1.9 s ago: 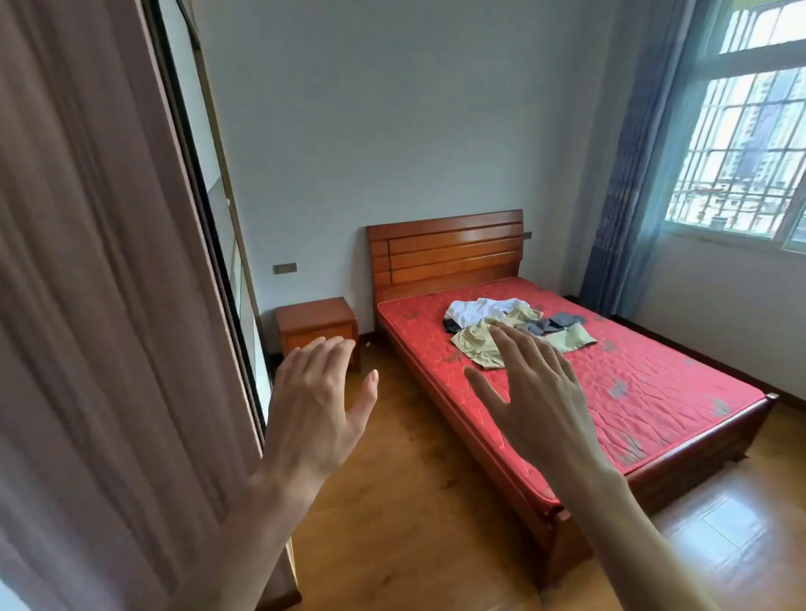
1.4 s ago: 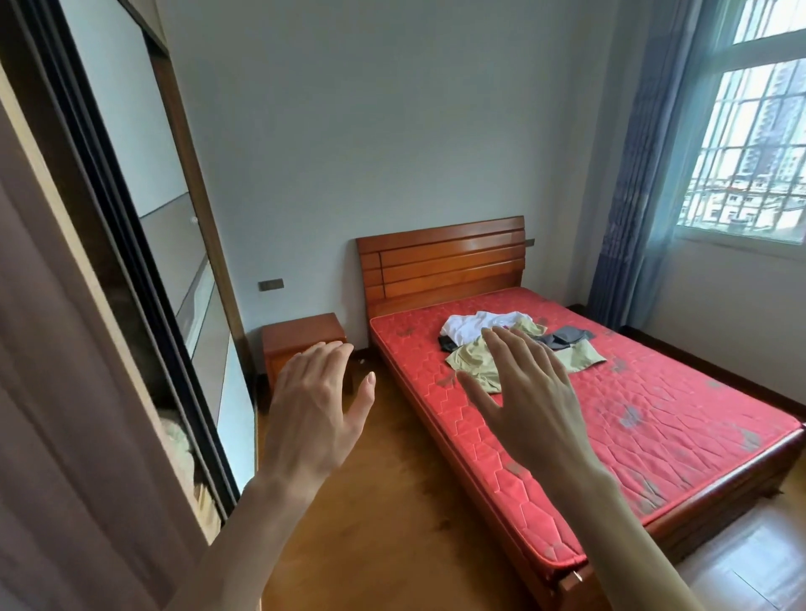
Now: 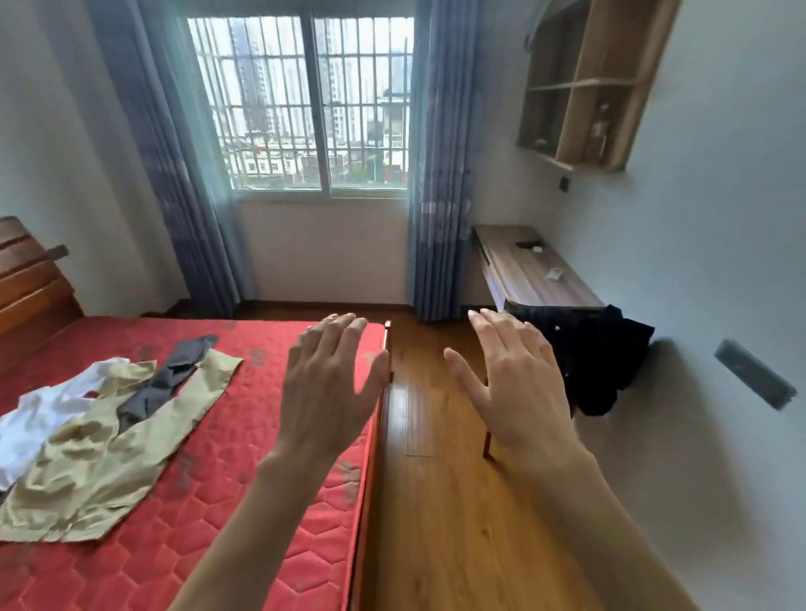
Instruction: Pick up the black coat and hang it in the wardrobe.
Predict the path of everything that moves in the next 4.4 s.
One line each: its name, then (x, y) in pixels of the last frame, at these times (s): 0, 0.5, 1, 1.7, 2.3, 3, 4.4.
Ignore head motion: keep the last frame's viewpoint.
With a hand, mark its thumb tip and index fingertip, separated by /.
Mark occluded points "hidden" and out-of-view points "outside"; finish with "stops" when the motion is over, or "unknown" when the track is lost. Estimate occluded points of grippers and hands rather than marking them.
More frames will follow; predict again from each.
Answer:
black coat: (592, 353) (592, 353) (592, 353) (592, 353) (592, 353) (575, 339) (591, 320)
left hand: (379, 352)/(360, 325) (531, 286)/(514, 271) (561, 292)/(550, 278) (549, 310)/(548, 302) (555, 354)/(558, 350) (548, 349)/(557, 331) (575, 307)/(575, 294)
right hand: (446, 351)/(473, 317) (595, 294)/(608, 276) (620, 303)/(634, 285) (589, 315)/(600, 303) (559, 373)/(577, 357) (589, 344)/(585, 345) (622, 278)/(617, 281)

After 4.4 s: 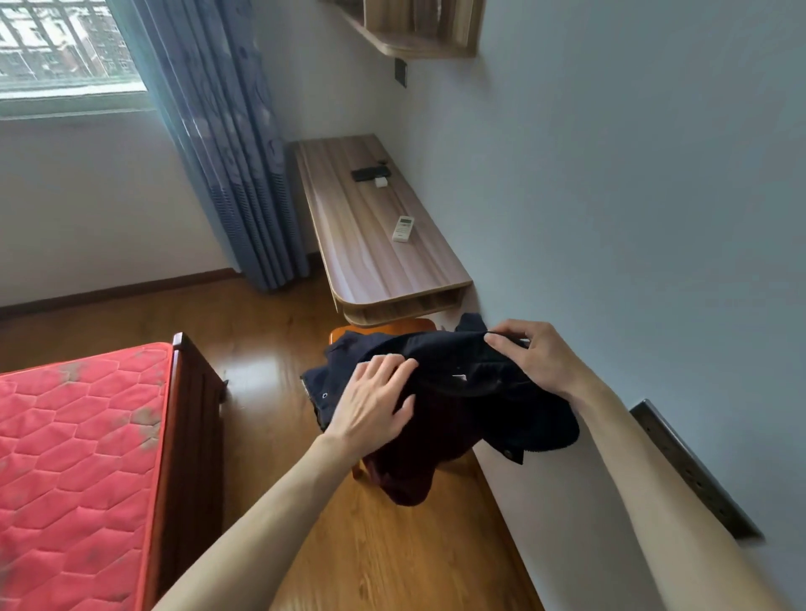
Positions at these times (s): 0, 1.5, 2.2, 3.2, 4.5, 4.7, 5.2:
black coat: (447, 384) (380, 293) (121, 304) outside hidden hidden hidden
left hand: (411, 395)/(410, 361) (286, 177)/(274, 177) outside unknown
right hand: (489, 336)/(481, 342) (462, 159)/(475, 161) (49, 5)/outside unknown

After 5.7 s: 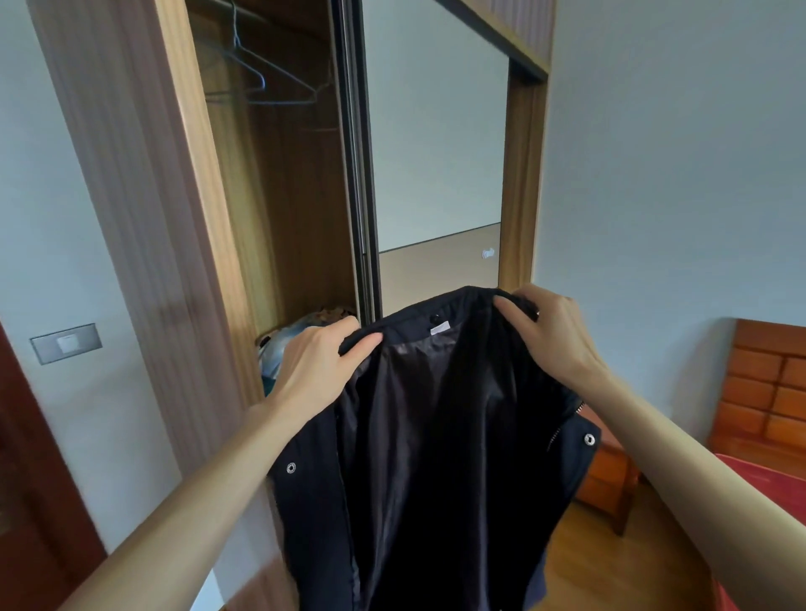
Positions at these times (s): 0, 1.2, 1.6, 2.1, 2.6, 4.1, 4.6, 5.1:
black coat: (431, 460) (376, 313) (378, 306) (358, 319) (343, 316) (361, 302) (357, 298) (349, 294)
white and beige sliding wardrobe door: (438, 214) (438, 214) (438, 214) (438, 214) (429, 211) (460, 207) (461, 203) (457, 201)
left hand: (375, 334)/(344, 354) (323, 252)/(319, 265) (336, 254)/(321, 276) (303, 246)/(298, 272) (316, 243)/(312, 261) (330, 229)/(333, 243) (326, 228)/(327, 243) (315, 220)/(316, 238)
right hand: (499, 299)/(503, 313) (395, 242)/(405, 256) (378, 238)/(387, 252) (355, 257)/(362, 264) (351, 259)/(351, 257) (396, 242)/(402, 242) (403, 245)/(414, 241) (384, 227)/(380, 222)

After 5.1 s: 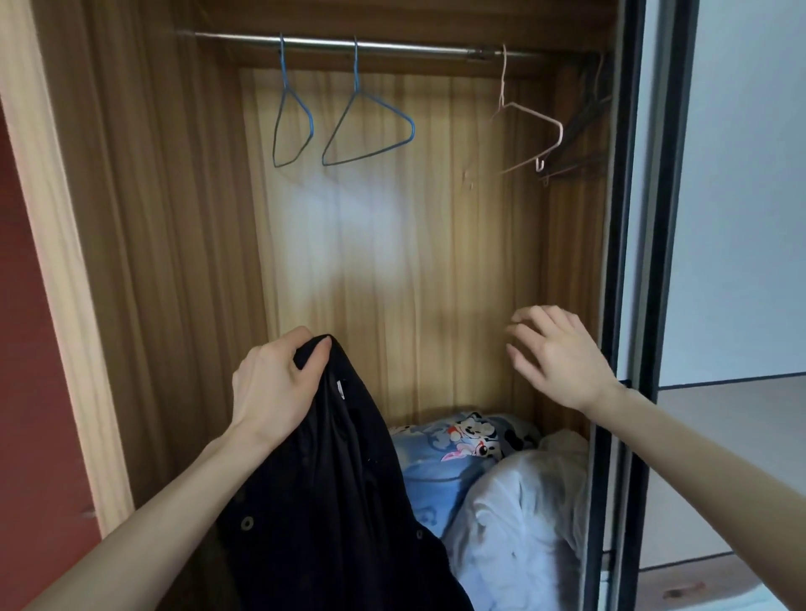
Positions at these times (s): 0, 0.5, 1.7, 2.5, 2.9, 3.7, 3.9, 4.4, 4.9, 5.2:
black coat: (330, 498) (247, 423) (240, 342) (230, 422) (248, 492) (252, 589) outside outside outside outside
blue wire hanger: (292, 128) (292, 128) (282, 123) (329, 310) (401, 357) (331, 449) (309, 453) (307, 453) (299, 457) (236, 445)
left hand: (324, 339)/(308, 374) (266, 261)/(246, 293) (244, 209)/(221, 232) (227, 251)/(202, 274) (229, 290)/(211, 318) (261, 317)/(227, 345) (246, 339)/(216, 364) (246, 427)/(210, 449) (210, 413)/(157, 459) (132, 409)/(67, 474)
right hand: (515, 346)/(514, 334) (343, 170)/(353, 148) (301, 125)/(298, 124) (310, 269)/(308, 274) (391, 311)/(374, 326) (295, 378)/(287, 411) (287, 381)/(273, 408) (285, 375)/(260, 386) (281, 377)/(264, 380) (287, 462)/(301, 454)

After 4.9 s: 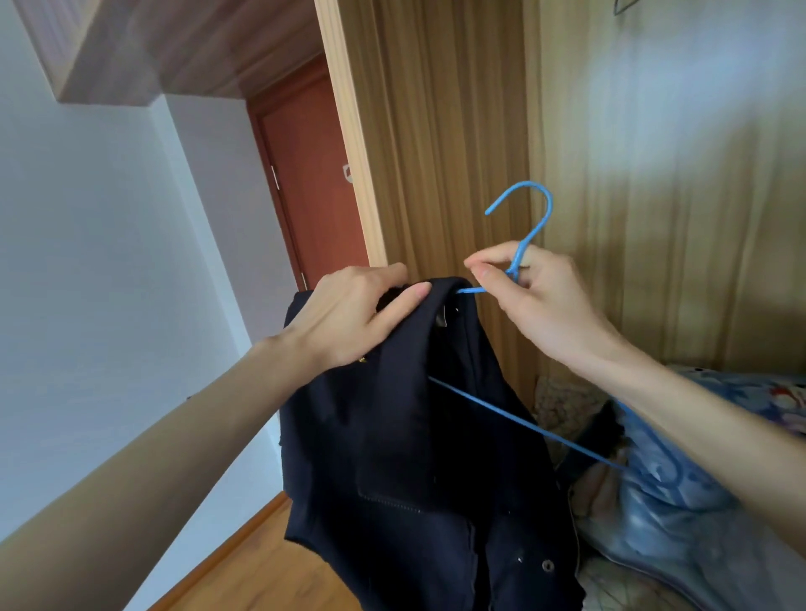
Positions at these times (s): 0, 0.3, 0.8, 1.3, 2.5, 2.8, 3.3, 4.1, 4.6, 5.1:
black coat: (416, 454) (391, 465) (381, 469) (374, 480) (422, 469) (424, 479) (424, 473) (430, 454) (444, 458) (458, 470)
blue wire hanger: (501, 343) (455, 320) (422, 321) (355, 360) (403, 346) (398, 353) (393, 363) (409, 341) (441, 336) (440, 352)
left hand: (421, 284)/(388, 309) (379, 274)/(350, 308) (342, 268)/(305, 312) (297, 340)/(250, 369) (347, 333)/(311, 364) (312, 354)/(293, 376) (307, 345)/(286, 359) (349, 338)/(326, 359) (360, 329)/(338, 362) (434, 321)/(422, 339)
right hand: (481, 264)/(468, 265) (477, 338)/(488, 335) (450, 412)/(473, 381) (502, 324)/(504, 320) (470, 327)/(509, 333) (470, 328)/(455, 330) (470, 338)/(467, 341) (481, 319)/(524, 341) (485, 309)/(494, 318) (480, 316)/(519, 336)

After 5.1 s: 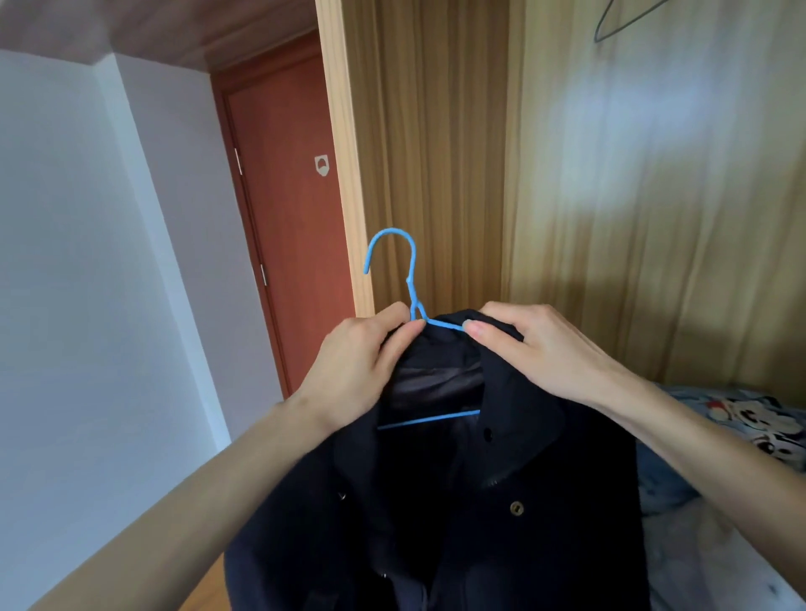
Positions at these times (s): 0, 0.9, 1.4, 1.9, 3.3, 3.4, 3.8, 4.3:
black coat: (441, 485) (549, 412) (648, 281) (628, 202) (593, 88) (592, 91) (583, 115) (571, 134)
blue wire hanger: (426, 359) (536, 276) (635, 132) (635, 36) outside outside outside outside
left hand: (422, 327)/(407, 345) (526, 224)/(509, 243) (623, 72)/(612, 107) (611, 37)/outside outside outside (550, 14)/outside (553, 32)/(548, 6)
right hand: (471, 324)/(505, 346) (613, 258)/(596, 246) (714, 100)/(713, 94) outside/(718, 6) outside outside outside outside

